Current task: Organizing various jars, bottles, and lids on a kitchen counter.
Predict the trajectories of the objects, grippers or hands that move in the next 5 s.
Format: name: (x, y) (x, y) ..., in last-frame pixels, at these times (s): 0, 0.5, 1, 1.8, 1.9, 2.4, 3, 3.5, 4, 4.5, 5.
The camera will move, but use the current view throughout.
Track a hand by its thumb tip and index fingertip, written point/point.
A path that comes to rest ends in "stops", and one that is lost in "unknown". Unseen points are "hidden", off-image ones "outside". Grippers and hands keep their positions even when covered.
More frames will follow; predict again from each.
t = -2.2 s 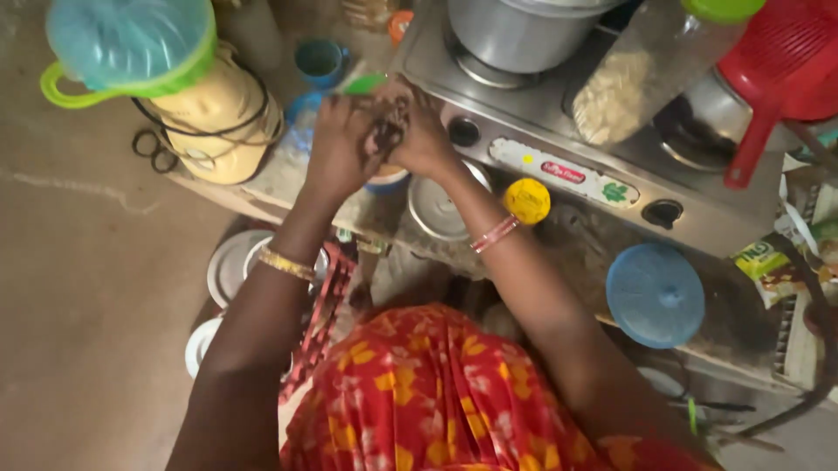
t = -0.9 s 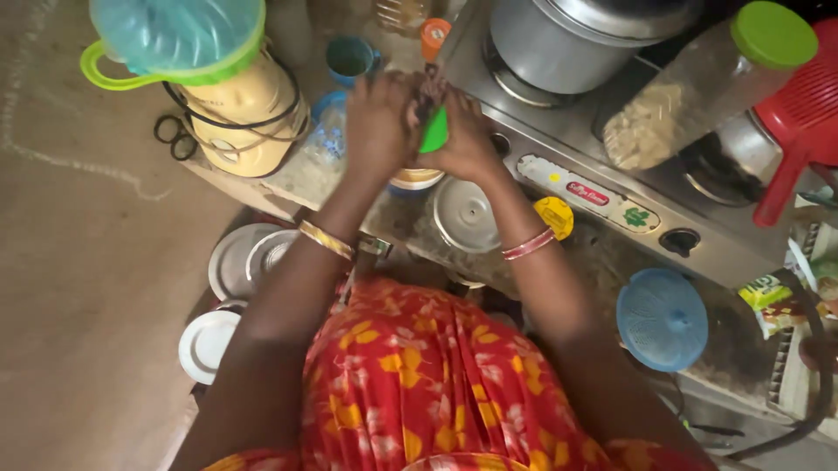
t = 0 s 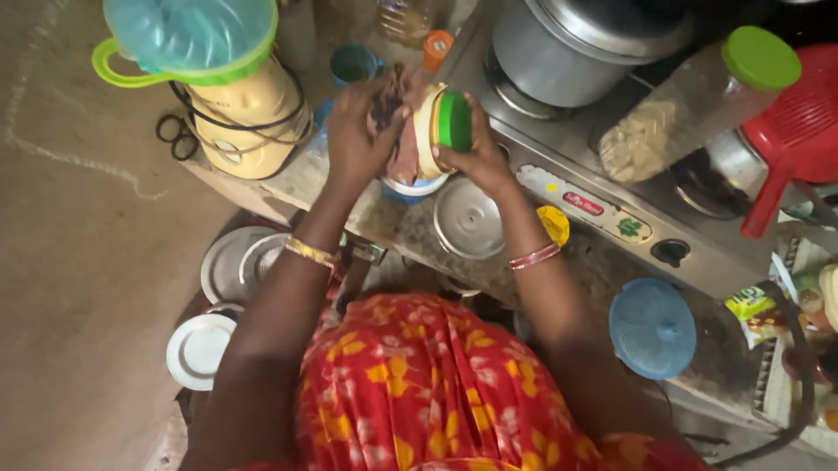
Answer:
yellow jar with green lid and handle: (439, 128) (438, 132) (457, 136) (430, 129) (427, 129) (416, 136) (423, 139) (415, 144) stops
pink and black patterned cloth: (395, 124) (397, 122) (422, 121) (392, 132) (390, 132) (369, 138) (383, 137) (375, 131) (376, 170) stops
left hand: (404, 113)/(388, 80) (406, 105)/(391, 73) (431, 146)/(423, 127) (397, 132)/(374, 100) (395, 129)/(374, 97) (372, 140)/(353, 114) (389, 130)/(377, 99) (387, 115)/(389, 105) (384, 174)/(386, 152) (381, 161)/(382, 146) (377, 155)/(378, 138)
right hand: (437, 154)/(468, 93) (432, 152)/(460, 94) (462, 138)/(478, 105) (447, 130)/(443, 86) (428, 162)/(440, 82) (427, 146)/(417, 93) (417, 166)/(415, 88) (415, 171)/(407, 97) (407, 166)/(408, 93) (405, 165)/(410, 87) (411, 175)/(409, 88)

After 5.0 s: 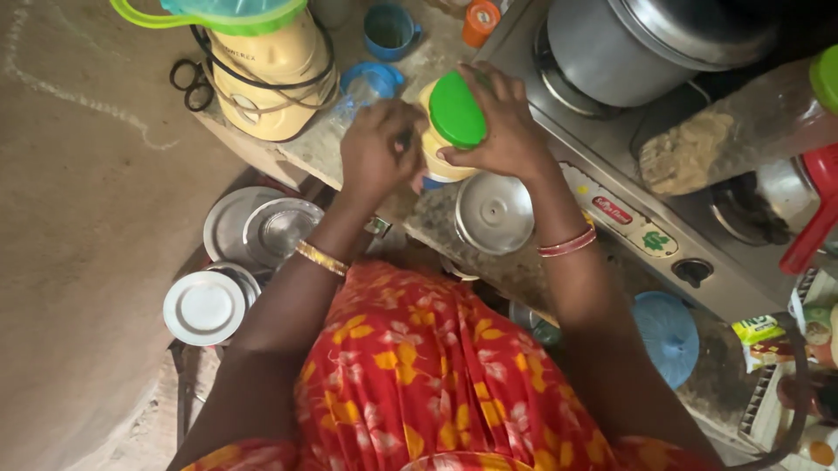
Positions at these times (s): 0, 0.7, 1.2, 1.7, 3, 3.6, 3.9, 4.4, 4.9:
pink and black patterned cloth: (410, 152) (408, 126) (405, 137) (408, 115) (405, 156) (409, 91) (402, 124) (394, 179) (409, 170)
left hand: (415, 135)/(420, 117) (414, 114)/(420, 99) (416, 132)/(420, 116) (418, 89)/(420, 77) (417, 144)/(419, 127) (424, 77)/(428, 68) (414, 102)/(414, 87) (399, 145)/(391, 131) (389, 127)/(410, 112)
right hand: (446, 161)/(462, 65) (437, 152)/(470, 63) (442, 152)/(463, 58) (444, 153)/(455, 64) (434, 142)/(457, 59) (436, 145)/(453, 61) (433, 142)/(458, 60) (447, 139)/(475, 82) (458, 155)/(472, 113)

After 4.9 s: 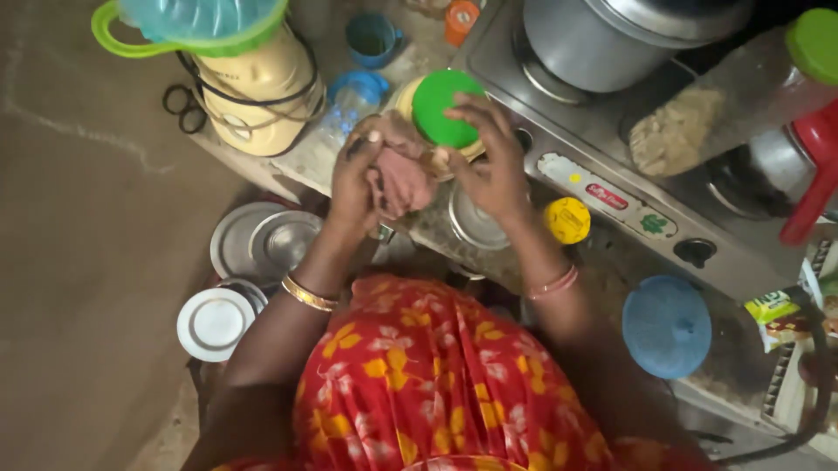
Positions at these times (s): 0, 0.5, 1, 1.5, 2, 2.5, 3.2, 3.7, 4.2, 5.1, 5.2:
yellow jar with green lid and handle: (441, 115) (444, 107) (454, 126) (445, 122) (429, 119) (422, 103) (440, 102) (420, 99) (441, 126) (452, 129) (452, 130)
pink and black patterned cloth: (399, 174) (436, 129) (484, 104) (485, 137) (472, 175) (457, 166) (500, 108) (454, 177) (498, 124) (488, 140) (503, 136)
left hand: (376, 134)/(396, 119) (458, 166)/(456, 97) (459, 170)/(436, 82) (424, 118)/(431, 81) (387, 103)/(406, 80) (359, 77)/(390, 56) (374, 80)/(438, 74) (357, 79)/(398, 63) (442, 164)/(435, 81) (480, 156)/(455, 61) (469, 158)/(454, 73)
right hand: (445, 153)/(453, 112) (449, 145)/(431, 124) (486, 113)/(467, 97) (483, 154)/(504, 143) (464, 181)/(463, 161) (453, 176)/(444, 155) (497, 116)/(508, 97) (436, 188)/(434, 171) (492, 126)/(490, 95) (484, 151)/(480, 109) (488, 147)/(494, 111)

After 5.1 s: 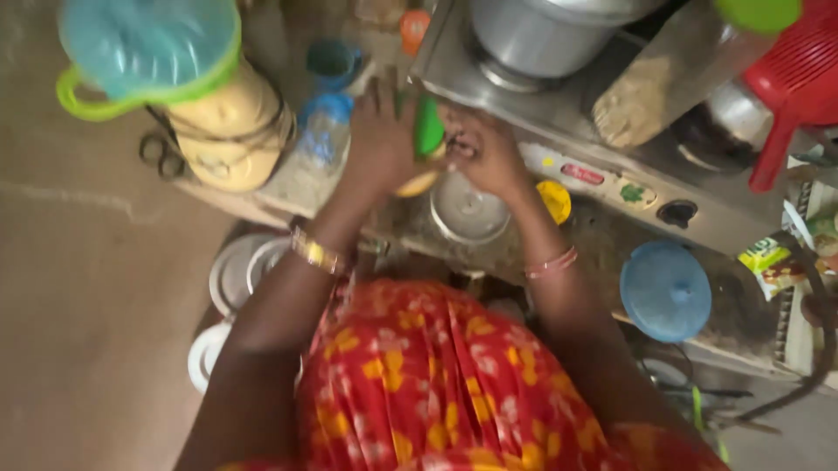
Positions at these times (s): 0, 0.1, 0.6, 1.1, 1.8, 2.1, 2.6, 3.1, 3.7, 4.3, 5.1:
yellow jar with green lid and handle: (420, 139) (422, 139) (416, 128) (448, 136) (417, 147) (417, 150) (422, 149) (404, 142) (414, 166) (400, 151) (385, 123)
pink and black patterned cloth: (458, 144) (472, 138) (465, 170) (485, 201) (481, 169) (480, 168) (481, 170) (444, 163) (464, 159) (454, 181) (428, 176)
left hand: (452, 161)/(411, 75) (443, 163)/(415, 85) (431, 158)/(408, 74) (440, 198)/(419, 89) (388, 140)/(376, 119) (409, 152)/(389, 100) (396, 131)/(382, 94) (411, 159)/(397, 106) (426, 203)/(429, 153) (409, 202)/(409, 162) (376, 133)/(349, 84)
right hand: (456, 155)/(445, 115) (459, 150)/(458, 115) (458, 168)/(463, 154) (487, 146)/(477, 116) (478, 168)/(476, 132) (478, 169)/(472, 138) (469, 180)/(472, 156) (448, 175)/(427, 150) (466, 159)/(442, 141) (446, 190)/(459, 159) (427, 174)/(417, 161)

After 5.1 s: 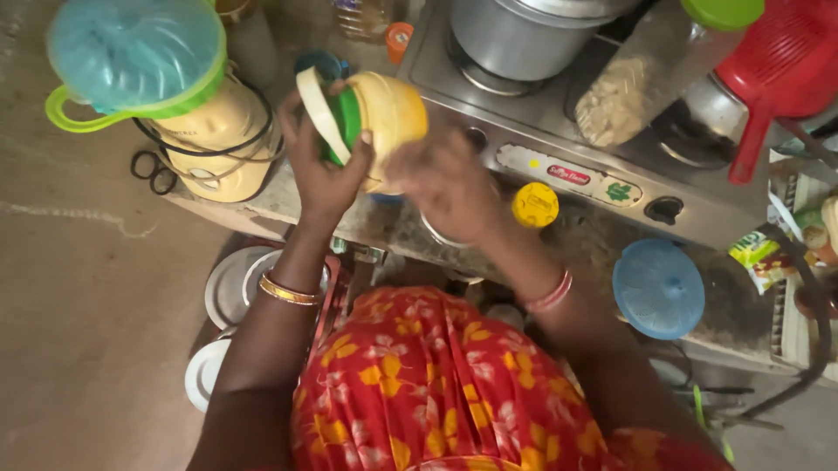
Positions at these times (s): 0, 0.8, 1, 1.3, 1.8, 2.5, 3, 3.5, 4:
yellow jar with green lid and handle: (372, 126) (387, 150) (398, 153) (406, 140) (411, 141) (409, 144) (404, 142) (422, 145) (413, 142)
pink and black patterned cloth: (416, 177) (414, 179) (448, 141) (475, 158) (464, 134) (417, 107) (401, 162) (475, 150) (420, 161)
left hand: (364, 136)/(335, 88) (337, 133)/(373, 119) (351, 126)/(380, 110) (409, 160)/(398, 95) (428, 169)/(374, 83) (427, 168)/(375, 83) (429, 174)/(376, 93) (432, 171)/(389, 87) (425, 186)/(395, 105)
right hand: (415, 174)/(405, 162) (411, 180)/(411, 147) (432, 137)/(426, 112) (472, 124)/(471, 104) (453, 90)/(449, 66) (401, 121)/(408, 122) (408, 162)/(398, 152) (466, 148)/(451, 133) (421, 160)/(414, 149)

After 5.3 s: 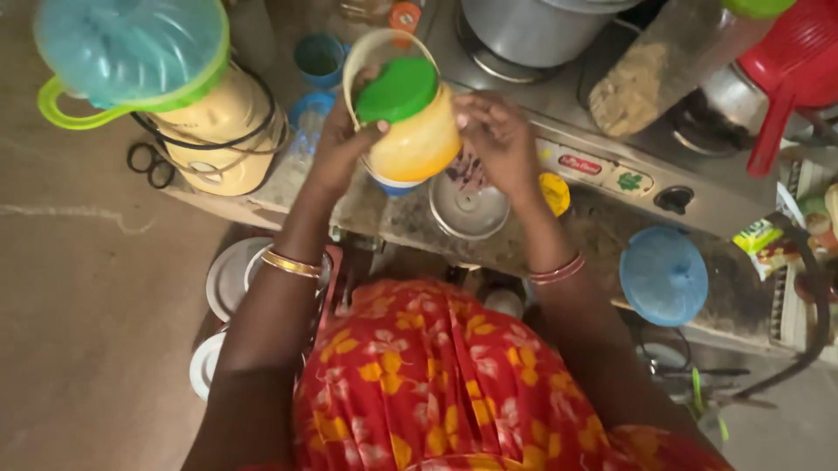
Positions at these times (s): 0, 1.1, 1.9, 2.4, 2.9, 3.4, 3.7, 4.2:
yellow jar with green lid and handle: (406, 116) (386, 122) (390, 130) (370, 137) (375, 140) (391, 160) (395, 130) (383, 125)
pink and black patterned cloth: (467, 160) (451, 149) (469, 166) (431, 165) (449, 171) (468, 190) (465, 189) (480, 149)
left hand: (385, 127)/(374, 74) (398, 147)/(360, 104) (349, 128)/(369, 113) (340, 147)/(358, 118) (358, 143)/(349, 97) (354, 154)/(349, 57) (341, 99)/(361, 97) (347, 117)/(334, 80)
right hand: (463, 117)/(461, 99) (445, 123)/(455, 97) (452, 136)/(466, 102) (432, 150)/(426, 123) (433, 159)/(424, 150) (458, 140)/(450, 124) (473, 122)/(461, 106) (492, 104)/(485, 88)

